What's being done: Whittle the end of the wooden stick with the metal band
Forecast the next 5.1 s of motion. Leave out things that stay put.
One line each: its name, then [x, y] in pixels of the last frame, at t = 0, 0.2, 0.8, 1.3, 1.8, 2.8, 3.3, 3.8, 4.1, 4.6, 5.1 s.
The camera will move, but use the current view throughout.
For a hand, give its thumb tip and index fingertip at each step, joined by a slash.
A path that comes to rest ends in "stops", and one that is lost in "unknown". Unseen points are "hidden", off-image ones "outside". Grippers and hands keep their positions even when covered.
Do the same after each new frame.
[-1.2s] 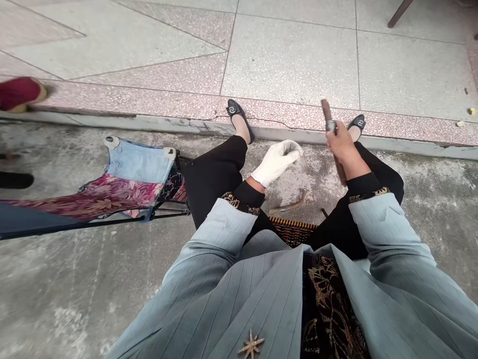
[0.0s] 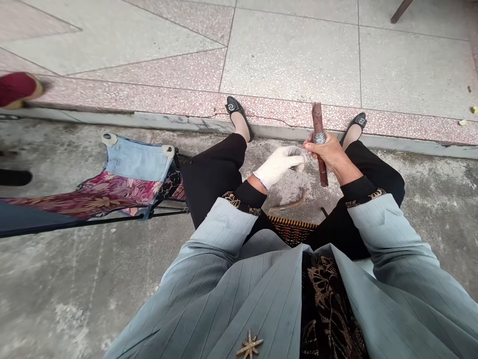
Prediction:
wooden stick with metal band: [320, 145] [320, 144] [320, 145] [318, 144] [320, 146] [318, 145] [318, 155] [324, 142] stops
left hand: [306, 160]/[305, 162] [307, 158]/[306, 160] [304, 155]/[302, 159] [303, 155]/[301, 161] [299, 148]/[297, 151] [299, 153]/[299, 153] [303, 158]/[302, 161] [296, 151]/[296, 150] [302, 151]/[305, 156] [301, 154]/[302, 157] [301, 153]/[309, 160]
right hand: [302, 146]/[310, 140] [302, 146]/[310, 138] [302, 148]/[305, 140] [302, 147]/[306, 141] [299, 152]/[308, 148] [301, 149]/[309, 144] [304, 157]/[306, 151] [307, 145]/[312, 141] [305, 150]/[307, 146] [304, 145]/[310, 142] [304, 149]/[308, 143]

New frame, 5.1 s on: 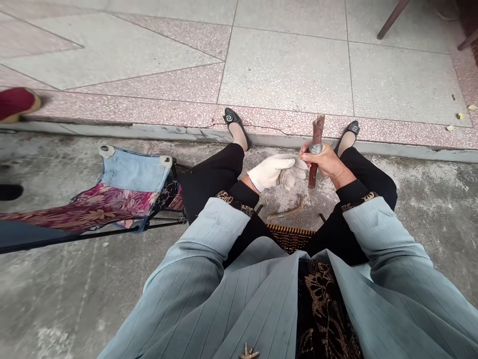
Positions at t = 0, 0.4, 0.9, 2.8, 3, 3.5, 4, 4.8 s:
wooden stick with metal band: [316, 152] [316, 153] [314, 157] [310, 163] [310, 160] [310, 161] [312, 167] [322, 178]
left hand: [296, 162]/[305, 168] [302, 167]/[305, 175] [291, 159]/[291, 160] [291, 161]/[294, 163] [290, 161]/[292, 167] [297, 176]/[295, 177] [284, 165]/[285, 167] [294, 182]/[292, 182]
right hand: [300, 157]/[303, 152] [298, 164]/[304, 156] [299, 151]/[306, 147] [293, 158]/[301, 156] [294, 161]/[300, 157] [296, 172]/[301, 164] [300, 157]/[302, 153] [310, 187]/[308, 184]

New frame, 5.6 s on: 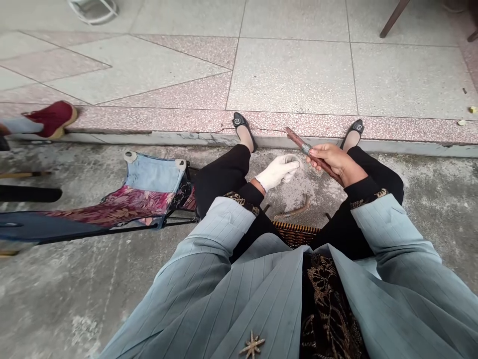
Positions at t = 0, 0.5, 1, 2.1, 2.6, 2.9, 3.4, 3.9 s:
wooden stick with metal band: [314, 157] [314, 159] [340, 135] [309, 187] [325, 160] [322, 184] [318, 156] [315, 158]
left hand: [303, 164]/[301, 167] [304, 167]/[304, 170] [301, 162]/[303, 169] [282, 150]/[283, 153] [302, 178]/[300, 179] [303, 173]/[302, 175] [297, 160]/[298, 165] [301, 165]/[300, 166]
right hand: [306, 152]/[309, 159] [308, 149]/[309, 152] [338, 122]/[335, 129] [309, 191]/[311, 198] [310, 165]/[314, 163] [322, 189]/[317, 190] [316, 155]/[306, 150] [311, 156]/[302, 149]

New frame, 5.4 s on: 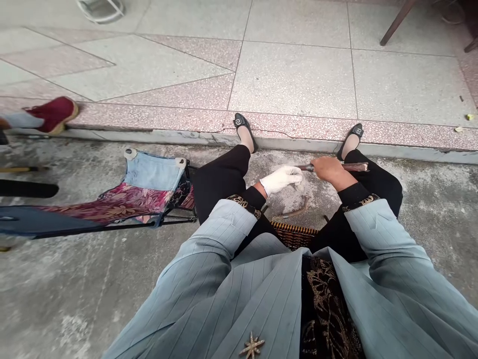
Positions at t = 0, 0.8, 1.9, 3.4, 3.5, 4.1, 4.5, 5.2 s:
wooden stick with metal band: [329, 168] [313, 159] [317, 180] [314, 166] [314, 158] [325, 156] [314, 182] [315, 155]
left hand: [302, 178]/[300, 182] [302, 165]/[302, 174] [301, 176]/[300, 178] [300, 168]/[297, 172] [300, 168]/[298, 173] [298, 170]/[298, 176] [290, 166]/[291, 170] [303, 170]/[304, 178]
right hand: [316, 170]/[314, 169] [310, 158]/[305, 157] [315, 185]/[312, 187] [311, 170]/[308, 172] [310, 158]/[311, 161] [316, 152]/[314, 149] [309, 186]/[309, 188] [306, 151]/[309, 153]

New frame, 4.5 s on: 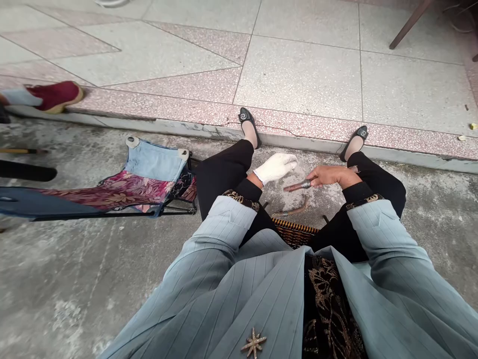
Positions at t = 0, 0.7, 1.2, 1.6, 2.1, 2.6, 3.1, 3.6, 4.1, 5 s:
wooden stick with metal band: [317, 182] [320, 154] [331, 149] [330, 152] [331, 165] [314, 182] [323, 160] [316, 155] [312, 158] [326, 163]
left hand: [295, 164]/[295, 168] [308, 168]/[308, 176] [300, 161]/[300, 167] [294, 156]/[288, 159] [304, 168]/[303, 164] [294, 157]/[296, 158] [299, 159]/[299, 161] [305, 162]/[305, 164] [299, 164]/[299, 165] [304, 169]/[305, 173]
right hand: [312, 185]/[312, 187] [312, 150]/[315, 152] [329, 145]/[328, 148] [323, 146]/[326, 151] [317, 165]/[319, 166] [312, 185]/[311, 189] [320, 162]/[311, 160] [310, 151]/[308, 156] [305, 156]/[305, 160] [314, 158]/[315, 158]

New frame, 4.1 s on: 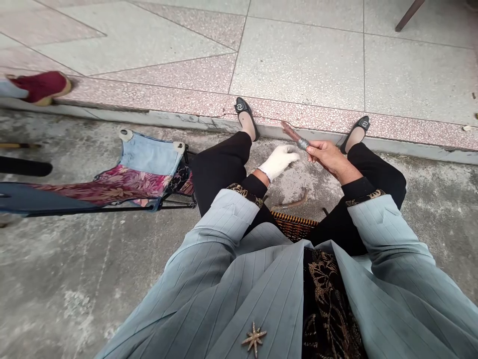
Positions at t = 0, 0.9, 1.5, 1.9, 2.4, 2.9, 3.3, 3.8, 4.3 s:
wooden stick with metal band: [311, 151] [325, 155] [317, 164] [329, 148] [326, 177] [329, 138] [319, 176] [319, 126] [313, 161]
left hand: [298, 157]/[298, 158] [303, 162]/[304, 166] [305, 165]/[305, 165] [310, 166]/[311, 171] [297, 162]/[299, 163] [309, 167]/[310, 171] [296, 153]/[297, 156] [297, 145]/[298, 147] [292, 144]/[292, 148]
right hand: [304, 148]/[304, 152] [313, 150]/[315, 150] [315, 169]/[308, 168] [317, 145]/[316, 147] [320, 184]/[319, 186] [321, 134]/[319, 137] [315, 181]/[311, 183] [312, 125]/[316, 132] [310, 164]/[313, 168]

